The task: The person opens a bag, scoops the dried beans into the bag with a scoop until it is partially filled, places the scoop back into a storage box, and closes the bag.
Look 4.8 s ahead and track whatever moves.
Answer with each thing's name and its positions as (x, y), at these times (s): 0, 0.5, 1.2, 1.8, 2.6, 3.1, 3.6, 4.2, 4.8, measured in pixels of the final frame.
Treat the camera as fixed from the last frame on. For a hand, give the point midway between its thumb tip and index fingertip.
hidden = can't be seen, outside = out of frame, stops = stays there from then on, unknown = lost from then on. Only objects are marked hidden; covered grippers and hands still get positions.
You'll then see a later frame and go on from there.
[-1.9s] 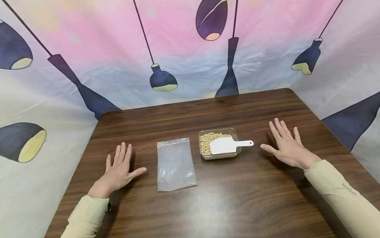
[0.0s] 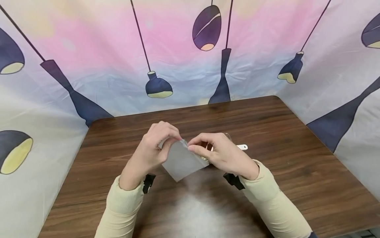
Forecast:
clear plastic zip bag: (182, 161) (182, 134) (169, 132) (184, 139) (194, 149) (179, 152) (178, 151) (178, 151) (180, 148)
white plastic scoop: (242, 147) (242, 147) (242, 147) (242, 147) (242, 147) (228, 148) (241, 138) (232, 143) (228, 142)
left hand: (174, 140) (182, 141) (184, 146) (185, 135) (193, 134) (180, 141) (180, 139) (181, 139) (182, 136)
right hand: (184, 150) (185, 139) (191, 133) (194, 130) (200, 126) (241, 138) (250, 130) (239, 135) (238, 137)

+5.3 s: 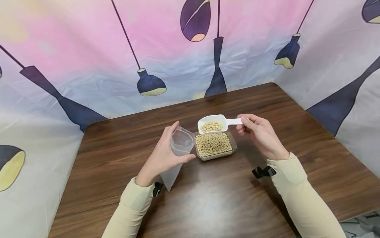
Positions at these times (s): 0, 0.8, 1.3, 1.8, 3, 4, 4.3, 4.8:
white plastic scoop: (217, 124) (201, 127) (215, 121) (230, 137) (228, 133) (207, 126) (205, 126) (204, 124)
right hand: (235, 118) (217, 117) (230, 114) (236, 123) (241, 128) (229, 119) (226, 118) (225, 115)

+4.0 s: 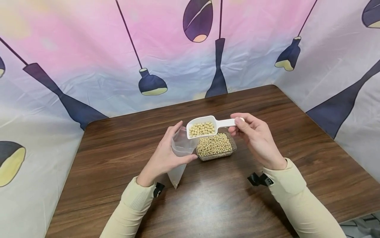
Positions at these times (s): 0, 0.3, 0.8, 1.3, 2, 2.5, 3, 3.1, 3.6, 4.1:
white plastic scoop: (208, 126) (207, 126) (205, 124) (203, 121) (231, 124) (227, 128) (222, 137) (221, 137) (222, 134) (227, 122)
left hand: (185, 139) (185, 138) (183, 137) (182, 136) (178, 132) (179, 134) (179, 133) stops
right hand: (229, 119) (227, 118) (226, 115) (222, 113) (237, 104) (233, 111) (227, 123) (226, 125) (232, 122) (241, 115)

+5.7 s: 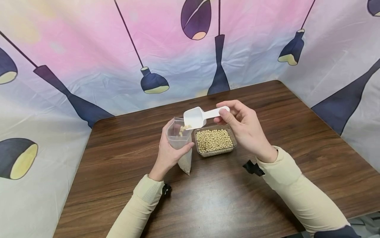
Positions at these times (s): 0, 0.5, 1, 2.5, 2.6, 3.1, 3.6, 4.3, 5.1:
white plastic scoop: (200, 117) (230, 123) (229, 136) (225, 133) (225, 131) (217, 112) (200, 111) (196, 113) (228, 125)
right hand: (214, 109) (234, 109) (238, 121) (243, 132) (243, 130) (240, 112) (223, 105) (218, 104) (235, 114)

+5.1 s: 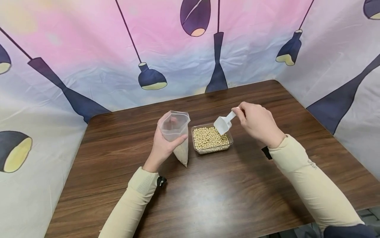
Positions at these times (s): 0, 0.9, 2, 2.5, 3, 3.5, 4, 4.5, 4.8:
white plastic scoop: (225, 123) (222, 129) (223, 124) (215, 110) (199, 102) (196, 104) stops
right hand: (232, 112) (235, 122) (239, 124) (233, 110) (222, 100) (220, 96) stops

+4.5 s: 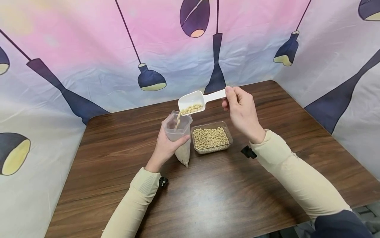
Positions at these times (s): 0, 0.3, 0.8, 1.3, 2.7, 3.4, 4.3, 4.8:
white plastic scoop: (197, 102) (196, 103) (206, 99) (228, 130) (219, 136) (217, 135) (215, 111) (199, 104)
right hand: (221, 94) (219, 94) (227, 94) (234, 117) (232, 133) (231, 132) (236, 108) (222, 99)

